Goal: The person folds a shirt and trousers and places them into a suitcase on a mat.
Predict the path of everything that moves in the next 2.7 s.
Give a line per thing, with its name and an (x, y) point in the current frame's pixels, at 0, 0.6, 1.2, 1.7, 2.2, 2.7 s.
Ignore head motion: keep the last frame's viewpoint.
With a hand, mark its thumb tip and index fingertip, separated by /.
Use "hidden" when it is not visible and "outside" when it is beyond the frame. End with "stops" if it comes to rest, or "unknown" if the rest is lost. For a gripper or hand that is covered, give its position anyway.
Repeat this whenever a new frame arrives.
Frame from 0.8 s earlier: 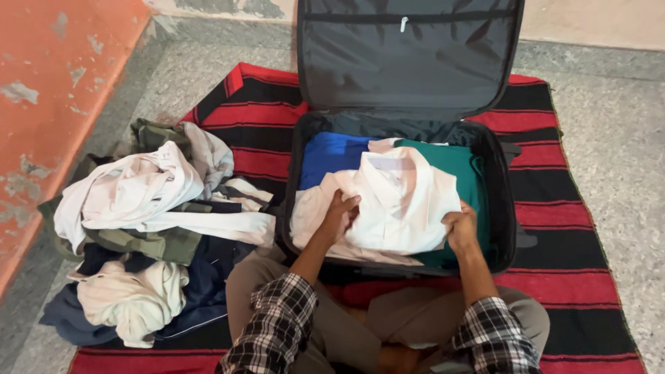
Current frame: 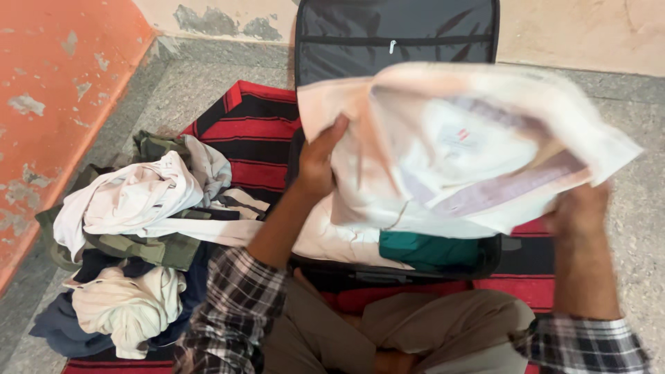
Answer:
white collared button shirt: (447, 151) (381, 193) (380, 187) (385, 191) stops
left hand: (335, 130)/(356, 125) (336, 168)/(315, 147) (324, 220)/(313, 225) (339, 232)/(329, 231) (344, 239)/(337, 227) (338, 224)/(338, 217)
right hand: (559, 170)/(561, 142) (469, 176)/(475, 187) (446, 231)/(438, 231) (437, 246)/(439, 247) (442, 244)/(443, 242) (478, 241)/(458, 225)

